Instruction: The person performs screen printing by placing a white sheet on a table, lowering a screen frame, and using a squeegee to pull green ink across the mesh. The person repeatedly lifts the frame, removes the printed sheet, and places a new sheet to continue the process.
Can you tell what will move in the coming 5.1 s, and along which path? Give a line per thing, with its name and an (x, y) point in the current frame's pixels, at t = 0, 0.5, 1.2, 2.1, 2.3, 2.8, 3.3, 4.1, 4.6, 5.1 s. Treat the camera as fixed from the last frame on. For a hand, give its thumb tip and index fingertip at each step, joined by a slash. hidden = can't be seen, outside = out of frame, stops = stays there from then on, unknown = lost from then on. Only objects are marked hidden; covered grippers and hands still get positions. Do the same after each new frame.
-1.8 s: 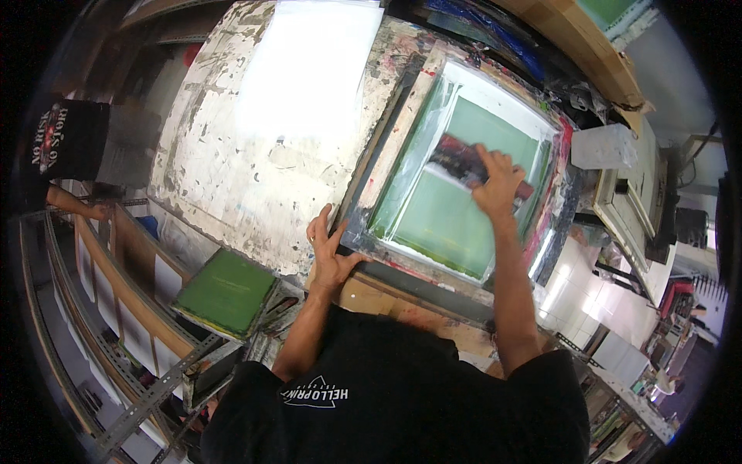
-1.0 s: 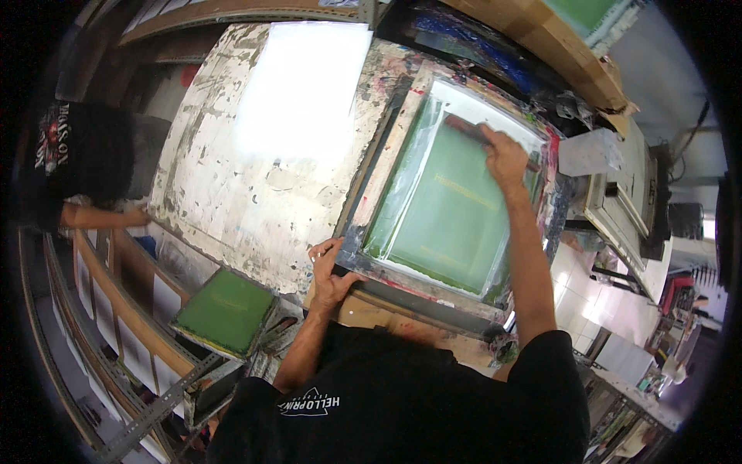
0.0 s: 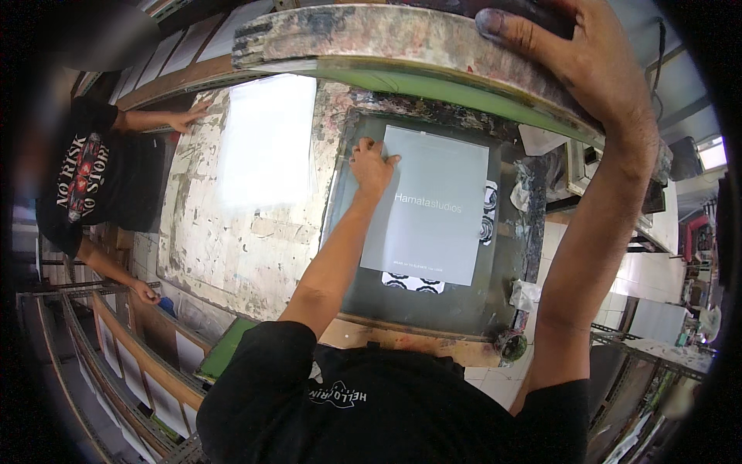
wooden screen frame with green mesh: (446, 64) (444, 57) (439, 68) (442, 69) (448, 69) (457, 79) (452, 84) (428, 201) (423, 203) (421, 204)
red ink-stained squeegee: (556, 12) (552, 8) outside hidden hidden hidden hidden (423, 274) (442, 162) (447, 97)
white sheet: (429, 206) (411, 199) (217, 227) hidden hidden hidden hidden hidden hidden hidden
white sheet: hidden hidden hidden (375, 193) (417, 190) (423, 198) (428, 205) hidden hidden hidden
left hand: (391, 153)/(377, 142) (352, 155)/(348, 157) (245, 198)/(233, 199) (413, 241)/(416, 211) (442, 252)/(454, 225) unknown
right hand: (474, 25)/(493, 14) (477, 16)/(498, 9) (526, 17)/outside (477, 8)/(499, 0) (478, 8)/(505, 5) (465, 26)/(499, 10) (474, 27)/(507, 17) (419, 277)/(414, 248) (443, 177)/(438, 143) (447, 113)/(437, 80)

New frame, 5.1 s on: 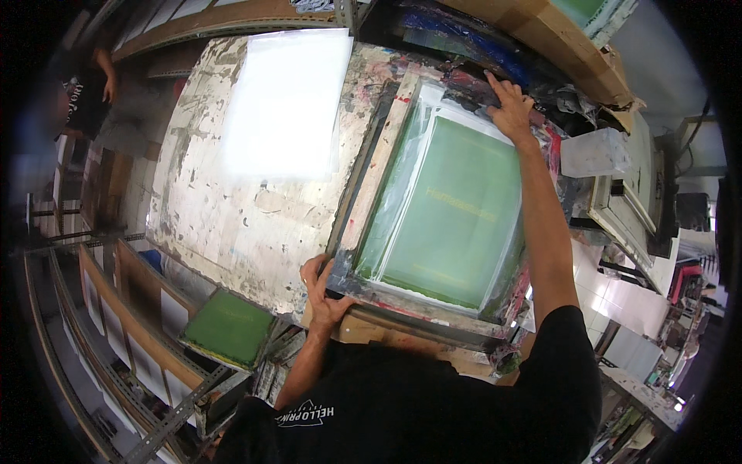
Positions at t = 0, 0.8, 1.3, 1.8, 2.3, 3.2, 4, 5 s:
wooden screen frame with green mesh: (446, 203) (522, 205) (536, 193) (537, 231) (488, 225) (448, 206) (453, 210) (455, 205)
white sheet: hidden (470, 292) (459, 221) (377, 225) (278, 195) (278, 195) (278, 195) hidden
small white rag: (530, 317) (530, 317) (530, 317) (530, 317) (520, 298) (500, 263) (418, 261) (434, 193)
left hand: (364, 297)/(334, 260) (380, 193)/(351, 164) (394, 225)/(382, 210) (307, 203)/(292, 180) (306, 264)/(284, 220) (341, 281)/(322, 252) (358, 285)/(333, 251) (360, 285)/(333, 253)
right hand: (489, 109)/(487, 73) (603, 293)/(623, 247) (618, 279)/(646, 236) (580, 303)/(604, 258) (477, 336)/(488, 309) (511, 266)/(512, 258) (429, 263)/(430, 262) (452, 197)/(454, 197)

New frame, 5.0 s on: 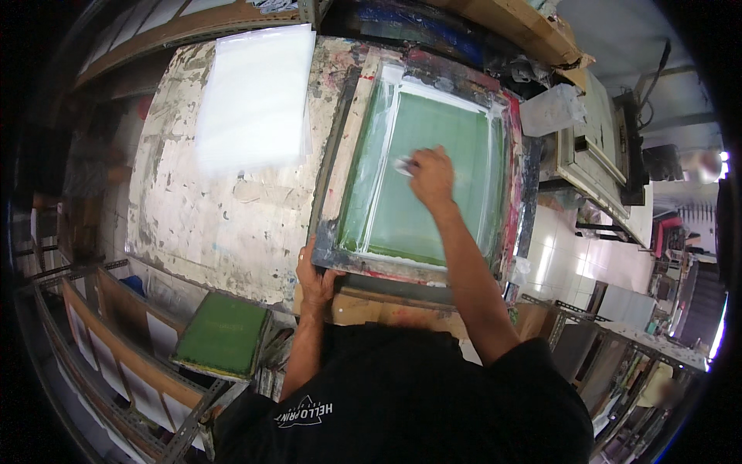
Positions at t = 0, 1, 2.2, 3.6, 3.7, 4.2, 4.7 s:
small white rag: (405, 166) (439, 117) hidden hidden hidden hidden hidden
left hand: (345, 263)/(315, 235) (339, 261)/(317, 238) (304, 242)/(286, 216) (326, 266)/(308, 243) (326, 270)/(306, 247) stops
right hand: (422, 167)/(424, 167) (442, 118)/(443, 117) (505, 261)/(512, 250) (424, 225)/(436, 199) (437, 224)/(448, 200) (415, 204)/(425, 181) (383, 189)/(392, 167)

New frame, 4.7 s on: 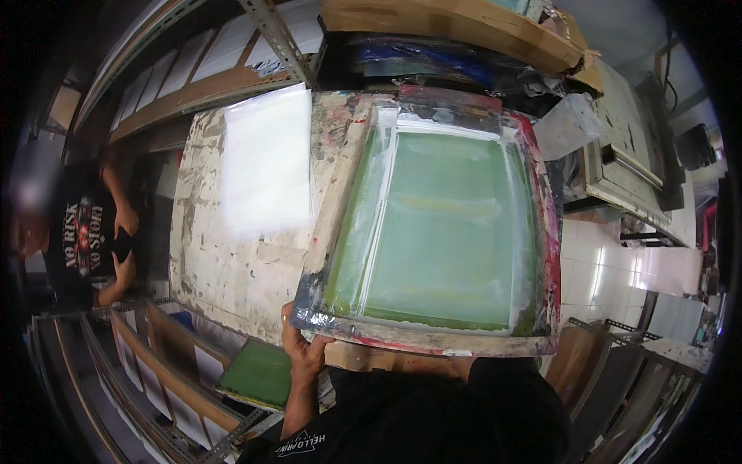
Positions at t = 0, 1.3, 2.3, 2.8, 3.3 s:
wooden screen frame with green mesh: (438, 223) (443, 171) (443, 151) (460, 155) (452, 160)
white sheet: hidden hidden (412, 209) (437, 219) (436, 219)
left hand: (335, 331)/(312, 307) (271, 180)/(265, 162) (436, 267)/(443, 233) (451, 283)/(465, 249) (449, 289)/(467, 250)
right hand: (391, 245)/(400, 221) (593, 279)/(656, 219) (604, 251)/(670, 187) (603, 257)/(662, 186) (600, 260)/(659, 191)

